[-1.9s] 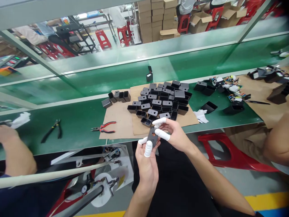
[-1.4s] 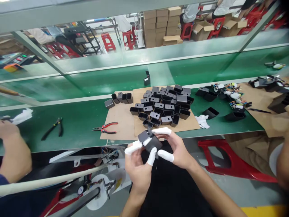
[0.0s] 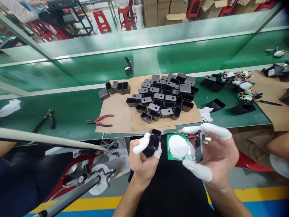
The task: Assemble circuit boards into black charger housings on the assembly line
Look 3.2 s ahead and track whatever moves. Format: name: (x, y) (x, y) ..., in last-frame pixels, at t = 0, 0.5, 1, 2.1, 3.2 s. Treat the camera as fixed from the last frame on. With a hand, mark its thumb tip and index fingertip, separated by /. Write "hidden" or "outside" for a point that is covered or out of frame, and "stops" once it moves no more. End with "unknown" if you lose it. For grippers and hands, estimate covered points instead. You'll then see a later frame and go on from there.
black charger housing: (152, 143) (156, 145) (155, 144) (154, 145) (154, 151)
green circuit board with black plug cap: (183, 147) (172, 148) (166, 149) (163, 148) (160, 141)
left hand: (157, 144)/(149, 142) (161, 149)/(153, 147) (161, 151)/(153, 148) (160, 150)/(154, 147) (160, 148)/(155, 146)
right hand: (182, 159)/(202, 127) (172, 161)/(189, 131) (165, 162)/(184, 137) (165, 158)/(175, 138) (159, 151)/(166, 125)

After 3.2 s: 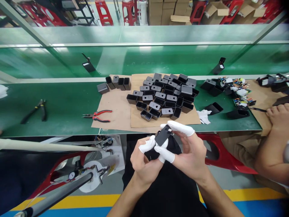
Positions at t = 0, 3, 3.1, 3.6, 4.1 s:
black charger housing: (154, 149) (249, 104) (237, 101) (156, 115) (113, 118)
green circuit board with black plug cap: (163, 139) hidden hidden (173, 99) (109, 114)
left hand: (161, 147)/(156, 144) (123, 119)/(117, 117) (124, 121)/(118, 120) (118, 132)/(116, 131) (119, 157)/(122, 152)
right hand: (160, 149)/(170, 123) (276, 104)/(258, 97) (264, 102)/(249, 93) (158, 121)/(171, 109) (115, 123)/(111, 120)

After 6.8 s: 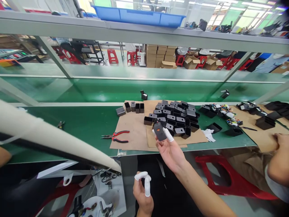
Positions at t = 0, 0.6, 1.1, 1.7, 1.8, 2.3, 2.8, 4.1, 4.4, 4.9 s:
black charger housing: (159, 131) (138, 131) (137, 136) (137, 136) (138, 135) (158, 153) (166, 156) (149, 137) (140, 138) (139, 138)
left hand: (145, 179)/(145, 175) (146, 178)/(145, 174) (150, 175)/(151, 172) (156, 177)/(154, 175) (152, 173)/(150, 171) (164, 161)/(148, 149) (173, 159)/(158, 144) (150, 153)/(137, 143) (140, 153)/(134, 150) (139, 154)/(134, 150)
right hand: (164, 130)/(163, 128) (142, 138)/(139, 134) (141, 142)/(139, 135) (141, 141)/(140, 138) (143, 141)/(141, 137) (163, 153)/(159, 146) (172, 152)/(163, 156) (152, 142)/(151, 138) (145, 143)/(144, 140) (144, 143)/(143, 139)

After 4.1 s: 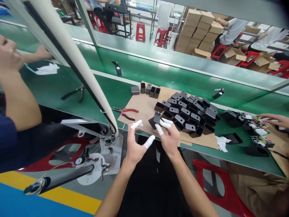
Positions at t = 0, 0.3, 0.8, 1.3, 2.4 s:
black charger housing: (156, 120) (146, 119) (145, 119) (145, 119) (143, 113)
left hand: (152, 136)/(142, 122) (142, 133)/(137, 128) (141, 133)/(138, 128) (140, 134)/(138, 130) (140, 135)/(138, 132)
right hand: (157, 126)/(157, 122) (150, 125)/(149, 122) (149, 125)/(148, 121) (148, 125)/(148, 118) (146, 120)/(143, 115)

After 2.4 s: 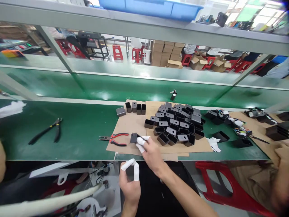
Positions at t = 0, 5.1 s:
black charger housing: (134, 139) (129, 89)

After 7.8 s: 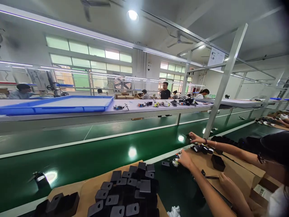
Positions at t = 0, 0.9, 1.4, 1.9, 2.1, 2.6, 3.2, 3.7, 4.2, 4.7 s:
green circuit board with black plug cap: (170, 170) outside outside outside outside outside outside outside outside outside

